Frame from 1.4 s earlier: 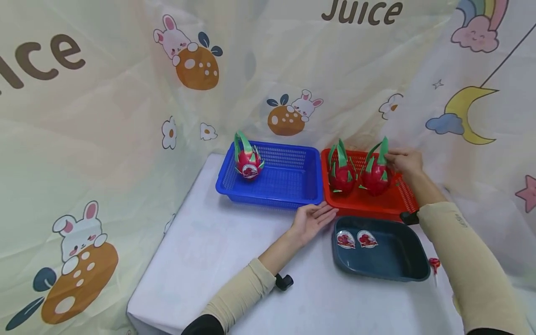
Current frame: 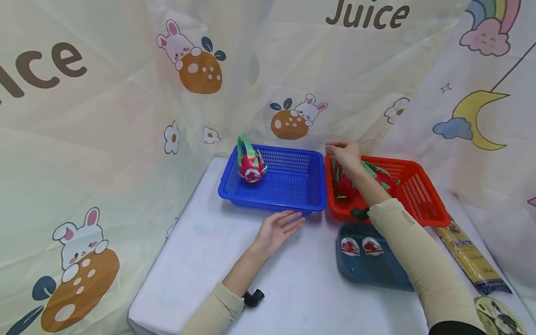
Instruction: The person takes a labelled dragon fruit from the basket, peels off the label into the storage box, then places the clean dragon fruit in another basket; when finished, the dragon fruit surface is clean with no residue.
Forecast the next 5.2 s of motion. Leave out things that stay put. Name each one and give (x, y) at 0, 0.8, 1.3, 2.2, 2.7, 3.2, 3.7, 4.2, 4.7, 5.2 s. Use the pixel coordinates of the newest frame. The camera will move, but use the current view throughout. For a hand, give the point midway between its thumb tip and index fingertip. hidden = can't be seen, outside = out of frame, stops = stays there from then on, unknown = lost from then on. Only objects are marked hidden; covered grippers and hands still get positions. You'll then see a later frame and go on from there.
red dragon fruit with green leaves: (252, 166) (252, 166) (250, 166) (266, 172) (286, 196) (300, 233) (299, 244) (298, 245) (294, 244) (293, 251)
round red and white label: (253, 175) (253, 175) (253, 175) (262, 183) (282, 208) (299, 250) (298, 258) (299, 259) (294, 260) (295, 263)
left hand: (290, 212) (264, 204) (261, 205) (260, 204) (261, 205) (262, 203) (265, 205) (282, 219) (287, 229) (289, 229)
right hand: (330, 145) (262, 140) (253, 144) (279, 146) (302, 163) (312, 203) (311, 214) (310, 212) (307, 213) (317, 238)

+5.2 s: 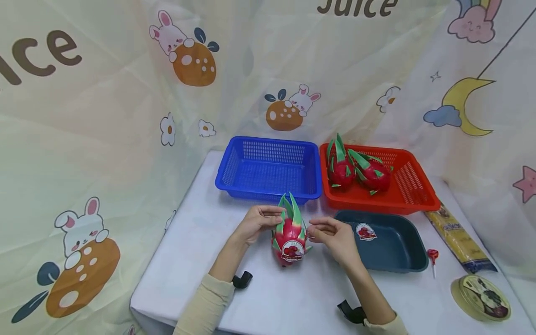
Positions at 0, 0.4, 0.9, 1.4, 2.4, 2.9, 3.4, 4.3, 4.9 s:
round red and white label: (291, 250) (294, 251) (293, 252) (294, 252) (301, 247) (328, 237) (351, 235) (360, 251) (361, 256)
right hand: (313, 226) (308, 244) (304, 246) (308, 249) (319, 242) (340, 231) (365, 224) (369, 244) (355, 228)

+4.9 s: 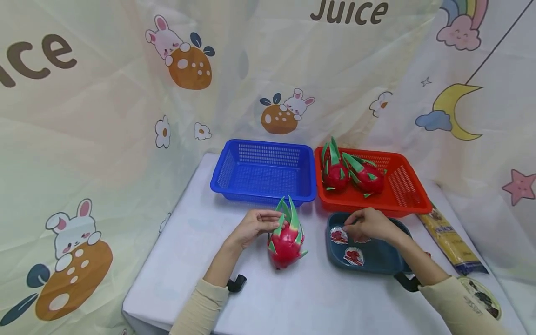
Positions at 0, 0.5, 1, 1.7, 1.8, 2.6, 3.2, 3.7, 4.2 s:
red dragon fruit with green leaves: (286, 243) (285, 244) (285, 244) (289, 237) (293, 235) (344, 197) (378, 179) (387, 185) (394, 190)
left hand: (283, 222) (282, 222) (281, 222) (280, 216) (280, 212) (308, 208) (328, 205) (326, 200) (324, 200)
right hand: (348, 230) (302, 211) (297, 212) (300, 213) (304, 212) (364, 168) (405, 153) unknown

